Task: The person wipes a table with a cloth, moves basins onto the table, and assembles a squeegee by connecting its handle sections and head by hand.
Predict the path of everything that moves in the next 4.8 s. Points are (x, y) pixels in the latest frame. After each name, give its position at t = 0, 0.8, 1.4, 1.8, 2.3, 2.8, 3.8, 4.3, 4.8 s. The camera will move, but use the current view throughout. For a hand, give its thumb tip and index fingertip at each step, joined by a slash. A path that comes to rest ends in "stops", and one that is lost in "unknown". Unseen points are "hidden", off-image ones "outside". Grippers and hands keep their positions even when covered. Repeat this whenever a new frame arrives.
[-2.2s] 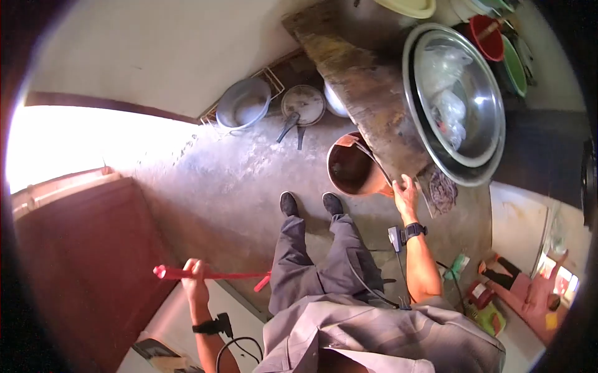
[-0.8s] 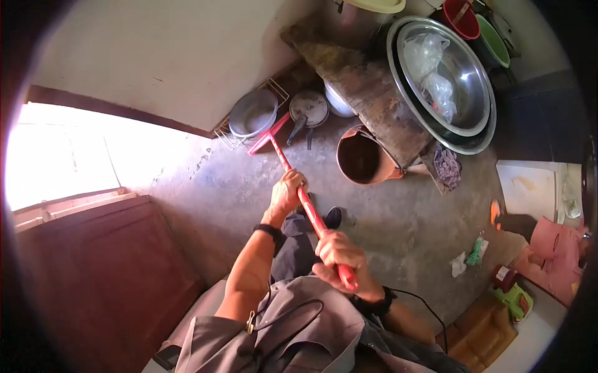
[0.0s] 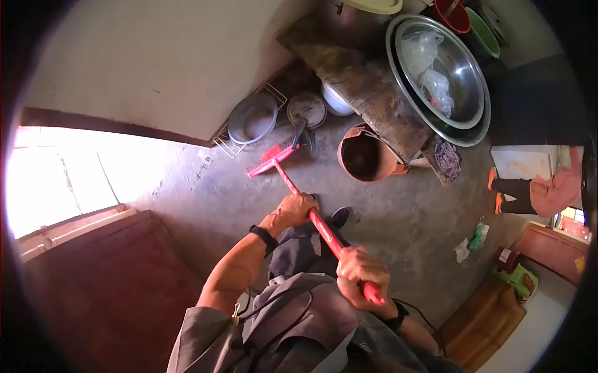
red long-handled broom: (295, 191) (348, 248) (359, 269) (281, 272) (323, 297) (313, 293) (190, 259) (248, 303) (182, 259)
left hand: (311, 214)/(314, 209) (343, 258)/(346, 255) (360, 267)/(366, 262) (295, 252)/(296, 245) (340, 279)/(346, 272) (314, 269)/(317, 264) (200, 243)/(201, 240) (280, 285)/(284, 279) (203, 243)/(203, 239)
right hand: (336, 276)/(352, 282) (380, 328)/(389, 333) (383, 336)/(390, 343) (295, 339)/(310, 345) (293, 344)/(307, 354) (322, 348)/(329, 354) (184, 304)/(194, 306) (193, 348)/(211, 357) (179, 318)/(188, 323)

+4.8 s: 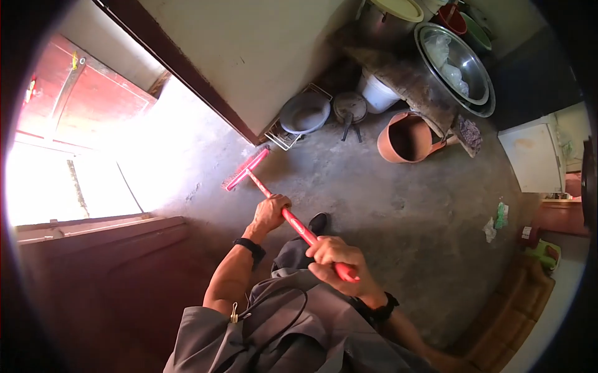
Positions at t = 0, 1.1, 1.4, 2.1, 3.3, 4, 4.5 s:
red long-handled broom: (285, 213) (252, 233) (201, 203) (199, 203) (267, 249) (389, 217) (390, 178)
left hand: (289, 211)/(289, 206) (243, 232)/(246, 227) (213, 197)/(216, 195) (222, 203)/(225, 198) (271, 238)/(275, 233) (377, 220)/(380, 215) (379, 184)/(380, 182)
right hand: (313, 266)/(329, 268) (195, 292)/(220, 291) (181, 242)/(187, 243) (175, 238)/(178, 241) (246, 290)/(257, 300) (434, 243)/(430, 257) (445, 206)/(442, 212)

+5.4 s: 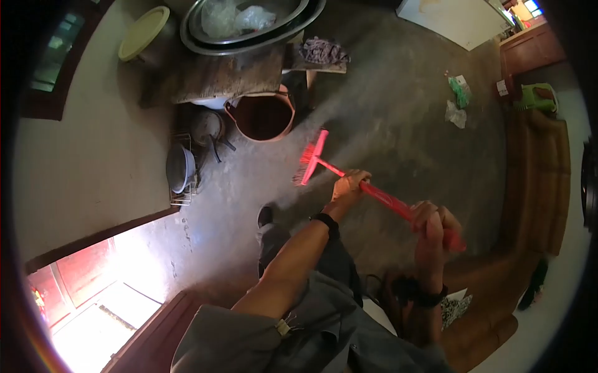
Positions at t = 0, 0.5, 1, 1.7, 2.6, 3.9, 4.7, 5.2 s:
red long-handled broom: (365, 187) (390, 148) (419, 88) (474, 89) (392, 184) (495, 117) (402, 257) (420, 259)
left hand: (366, 184)/(366, 177) (379, 151)/(379, 146) (406, 103)/(405, 98) (457, 101)/(455, 95) (378, 186)/(375, 181) (482, 124)/(479, 117) (388, 249)/(385, 249) (409, 237)/(405, 237)
right hand: (430, 215)/(430, 235) (460, 147)/(460, 162) (481, 83)/(482, 94) (517, 78)/(518, 88) (454, 183)/(458, 181) (534, 106)/(536, 115) (455, 245)/(457, 242) (472, 266)/(475, 260)

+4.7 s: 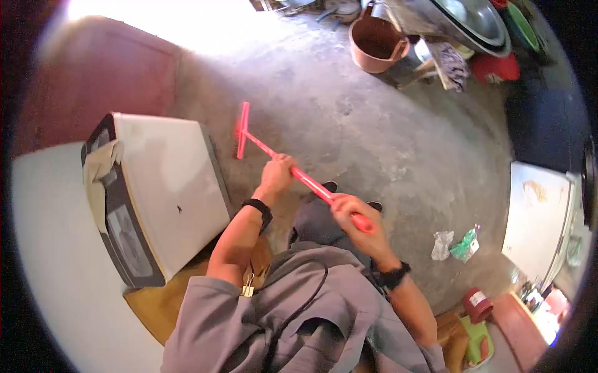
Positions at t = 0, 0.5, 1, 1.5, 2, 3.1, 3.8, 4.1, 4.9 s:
red long-handled broom: (296, 173) (304, 181) (382, 196) (404, 178) (213, 102) (239, 28) outside outside (306, 38)
left hand: (296, 173)/(295, 169) (320, 182)/(319, 175) (382, 194)/(384, 187) (399, 171)/(404, 163) (231, 110)/(229, 102) (259, 47)/(260, 42) (243, 9)/(246, 5) (251, 10)/(254, 6) (316, 71)/(322, 66)
right hand: (340, 216)/(345, 220) (332, 217)/(343, 224) (427, 235)/(427, 249) (472, 252)/(466, 263) (212, 102)/(219, 104) (216, 20)/(229, 18) outside outside (288, 22)/(288, 25)

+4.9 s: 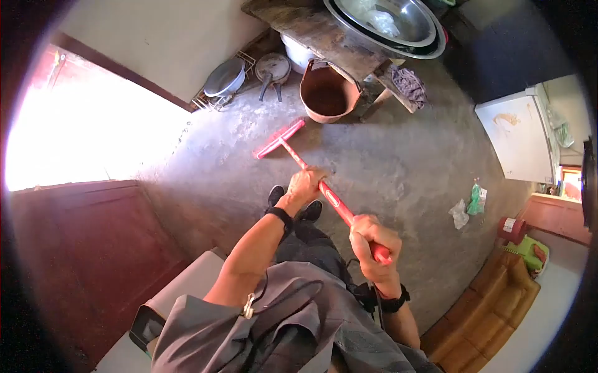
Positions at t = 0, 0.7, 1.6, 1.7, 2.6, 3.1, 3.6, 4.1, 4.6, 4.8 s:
red long-handled broom: (323, 187) (216, 230) (183, 233) (187, 230) (416, 244) (415, 205) (491, 179) (508, 178) (494, 152) (499, 138)
left hand: (325, 189)/(327, 181) (256, 216)/(253, 209) (216, 219)/(212, 214) (225, 215)/(222, 209) (404, 234)/(405, 228) (397, 199)/(396, 195) (466, 181)/(467, 177) (484, 177)/(485, 173) (471, 152)/(469, 149) (479, 142)/(477, 139)
right hand: (356, 237)/(364, 246) (185, 310)/(207, 301) (151, 248)/(158, 256) (145, 250)/(154, 260) (453, 282)/(454, 294) (465, 230)/(463, 241) (530, 197)/(530, 207) (538, 188)/(538, 197) (526, 169)/(526, 175) (529, 146)/(530, 154)

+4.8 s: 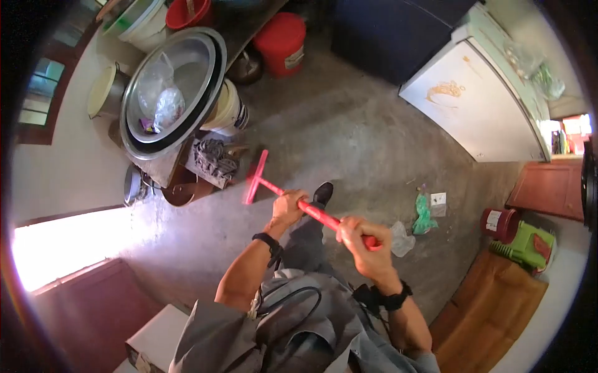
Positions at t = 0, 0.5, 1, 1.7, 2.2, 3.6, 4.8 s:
red long-handled broom: (304, 205) (309, 118) (358, 96) (336, 41) (343, 5) outside outside
left hand: (306, 199)/(306, 195) (311, 127)/(315, 121) (353, 121)/(357, 112) (328, 62)/(328, 60) (345, 37)/(345, 38) outside (370, 21)/(370, 21)
right hand: (341, 228)/(354, 243) (349, 134)/(357, 145) (394, 64)/(413, 80) (379, 15)/(394, 22) outside outside outside

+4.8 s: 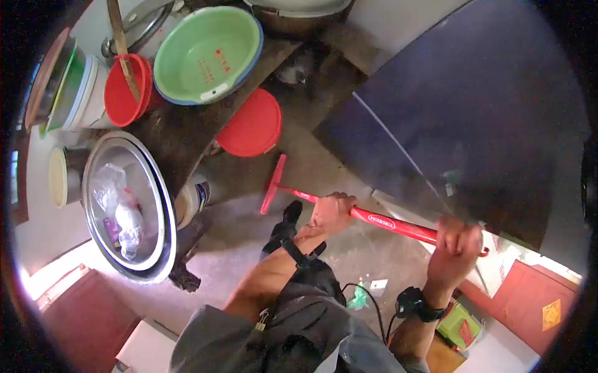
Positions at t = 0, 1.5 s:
red long-handled broom: (359, 214) (399, 294)
left hand: (352, 210)/(352, 204) (376, 276)/(378, 272)
right hand: (472, 225)/(458, 248) (433, 335)/(425, 343)

